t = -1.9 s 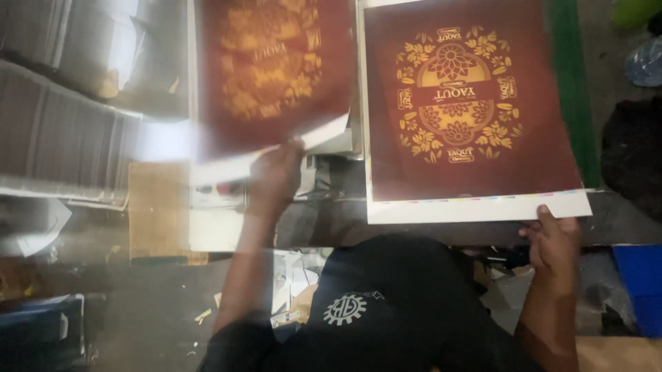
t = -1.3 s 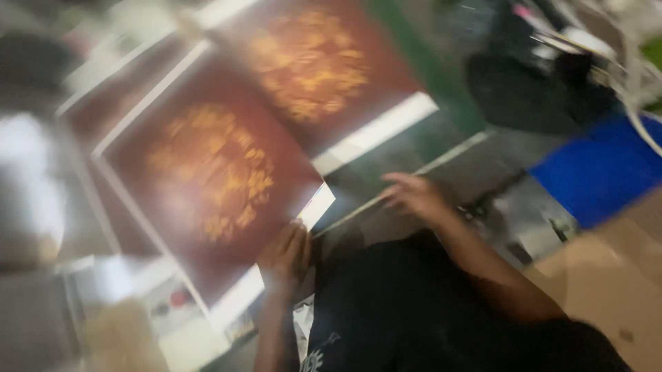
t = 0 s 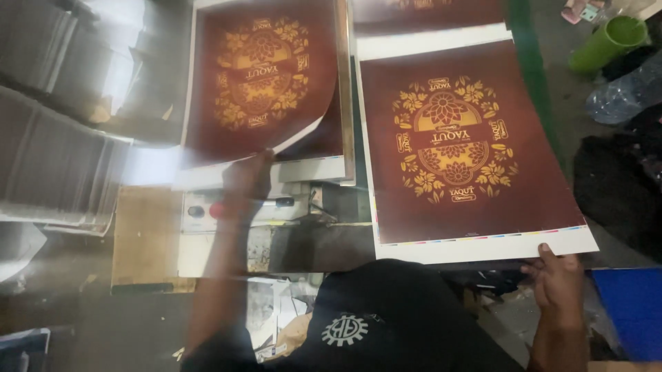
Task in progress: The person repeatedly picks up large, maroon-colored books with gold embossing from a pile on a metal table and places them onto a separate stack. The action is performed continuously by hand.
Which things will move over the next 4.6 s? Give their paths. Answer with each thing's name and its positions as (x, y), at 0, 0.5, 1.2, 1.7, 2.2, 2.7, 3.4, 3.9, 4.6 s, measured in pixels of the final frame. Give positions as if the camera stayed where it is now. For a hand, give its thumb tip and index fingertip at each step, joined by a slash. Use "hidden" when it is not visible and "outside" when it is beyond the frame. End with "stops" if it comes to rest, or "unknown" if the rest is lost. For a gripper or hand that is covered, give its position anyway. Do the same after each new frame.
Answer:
maroon sheet with gold print: (452, 142) (439, 105) (435, 34) (435, 34) hidden hidden hidden hidden hidden
maroon sheet with gold print: (262, 77) (272, 97) (343, 130) (447, 132) (458, 135) (445, 98) (449, 31) (449, 31) hidden
maroon sheet with gold print: hidden hidden (246, 55) (262, 77) (270, 76) (283, 87) (354, 122) (458, 125) (460, 122)
maroon sheet with gold print: hidden hidden hidden hidden hidden hidden (226, 90) (269, 83) (278, 93)
left hand: (273, 162)/(274, 158) (292, 193)/(297, 185) (383, 218)/(391, 205) (292, 181)/(284, 158) (266, 156)/(268, 151) (299, 189)/(302, 186) (400, 227)/(400, 214) (300, 191)/(293, 167) (287, 182)/(289, 174)
right hand: (542, 246)/(546, 235) (510, 198)/(511, 190) (429, 209)/(424, 209) (527, 230)/(533, 217) (528, 236)/(532, 226) (503, 192)/(501, 188) (415, 204)/(411, 200) (517, 223)/(520, 215) (507, 222)/(508, 213)

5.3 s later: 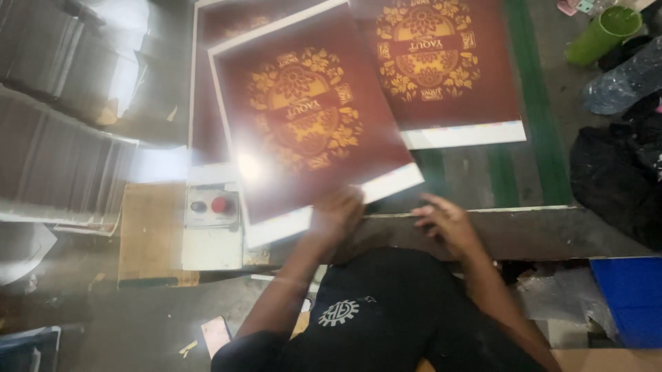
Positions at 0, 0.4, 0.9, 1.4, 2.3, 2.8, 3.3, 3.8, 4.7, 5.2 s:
maroon sheet with gold print: (306, 114) (362, 119) (442, 125) (441, 121) (443, 32) (443, 32) hidden hidden hidden hidden
maroon sheet with gold print: (209, 93) (209, 93) (250, 81) (258, 77) (296, 95) (374, 111) (451, 124) (435, 96) (425, 32) hidden
maroon sheet with gold print: hidden hidden hidden hidden (220, 85) (220, 85) (256, 74) (259, 80) (322, 109) (412, 106)
left hand: (361, 206)/(360, 197) (368, 192)/(365, 191) (305, 178)/(296, 147) (282, 156)/(285, 152) (342, 195)/(345, 180) (338, 176)/(336, 177) (284, 167)/(291, 152) (298, 181)/(300, 169) (393, 214)/(391, 201) (322, 196)/(307, 164)
right hand: (428, 208)/(424, 195) (449, 198)/(448, 194) (526, 223)/(530, 213) (513, 224)/(516, 213) (428, 202)/(424, 190) (468, 197)/(468, 186) (535, 225)/(542, 214) (510, 184)/(513, 176) (407, 203)/(402, 198) (511, 208)/(513, 202)

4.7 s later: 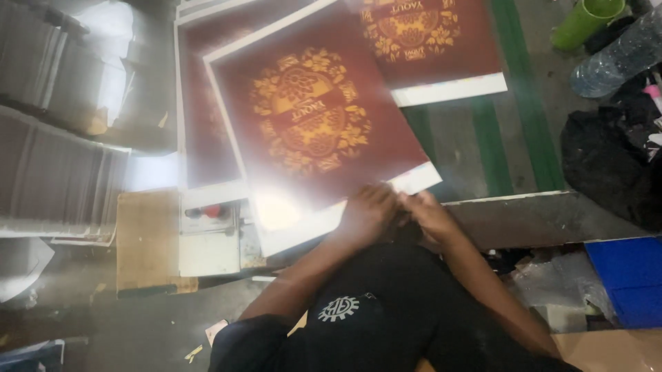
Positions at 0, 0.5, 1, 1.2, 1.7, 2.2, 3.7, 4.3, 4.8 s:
maroon sheet with gold print: (312, 115) (405, 106) (442, 118) (429, 104) (411, 30) (411, 30) hidden hidden hidden
maroon sheet with gold print: (205, 109) (205, 109) (253, 84) (252, 83) (248, 85) (316, 109) (421, 59) (432, 20) hidden
maroon sheet with gold print: hidden hidden hidden hidden hidden (202, 100) (249, 84) (330, 104) (437, 93)
left hand: (390, 210)/(388, 198) (318, 195)/(302, 163) (282, 162)/(280, 162) (299, 182)/(290, 169) (263, 167)/(263, 158) (388, 210)/(390, 194) (284, 171)/(287, 159) (395, 213)/(391, 198) (310, 184)/(285, 150)
right hand: (404, 199)/(399, 193) (508, 200)/(509, 193) (542, 219)/(544, 214) (521, 197)/(523, 187) (495, 141)/(503, 138) (401, 191)/(398, 193) (489, 135)/(488, 133) (405, 193)/(398, 194) (513, 199)/(515, 191)

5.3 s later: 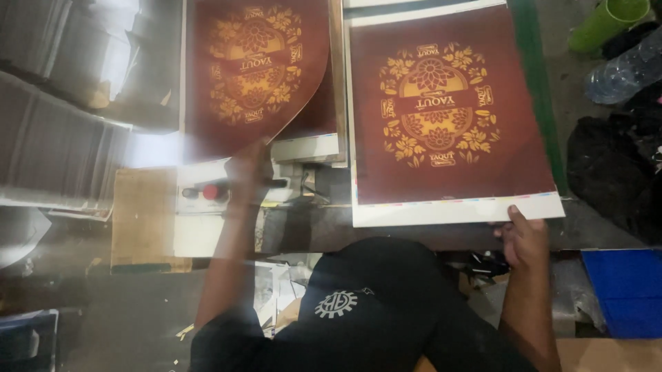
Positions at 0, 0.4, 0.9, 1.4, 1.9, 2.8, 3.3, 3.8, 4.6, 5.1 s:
maroon sheet with gold print: (441, 107) (428, 60) (440, 21) hidden hidden hidden hidden hidden hidden hidden
maroon sheet with gold print: (254, 66) (257, 72) (312, 100) (424, 90) (450, 103) (420, 28) (420, 28) hidden hidden hidden
maroon sheet with gold print: hidden hidden (202, 65) (202, 65) (236, 66) (265, 95) (320, 108) (417, 113) (423, 69) outside
left hand: (269, 146)/(268, 142) (284, 156)/(283, 152) (378, 207)/(385, 187) (313, 160)/(289, 130) (266, 144)/(263, 134) (330, 180)/(331, 167) (313, 166)/(311, 165) (198, 175)/(195, 179) (196, 180)/(195, 185) (193, 185)/(190, 186)
right hand: (510, 208)/(513, 196) (498, 142)/(495, 139) (403, 201)/(398, 188) (504, 194)/(509, 188) (531, 210)/(537, 198) (447, 175)/(450, 162) (458, 176)/(463, 162) (534, 206)/(543, 191) (503, 149)/(501, 146) (500, 177)/(514, 163)

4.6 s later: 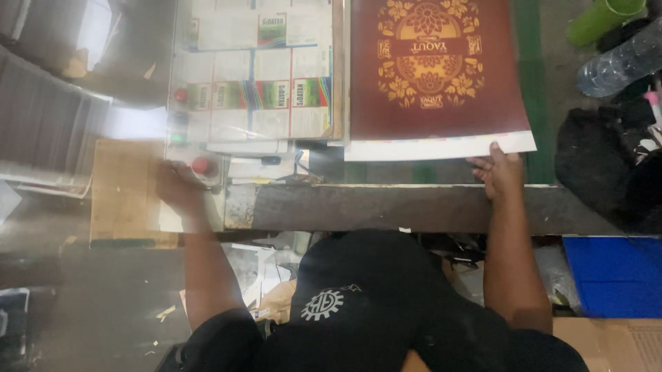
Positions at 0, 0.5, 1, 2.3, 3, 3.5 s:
maroon sheet with gold print: (430, 54) outside outside outside hidden hidden
left hand: (182, 164)/(181, 169) (178, 169)/(174, 170) (177, 171)/(174, 174) (168, 172)/(168, 181) (175, 172)/(173, 179) (185, 181)/(179, 183)
right hand: (494, 143)/(491, 141) (490, 171)/(504, 158) (486, 175)/(492, 164) (484, 175)/(488, 166) (489, 177)/(493, 168) (493, 180)/(497, 169)

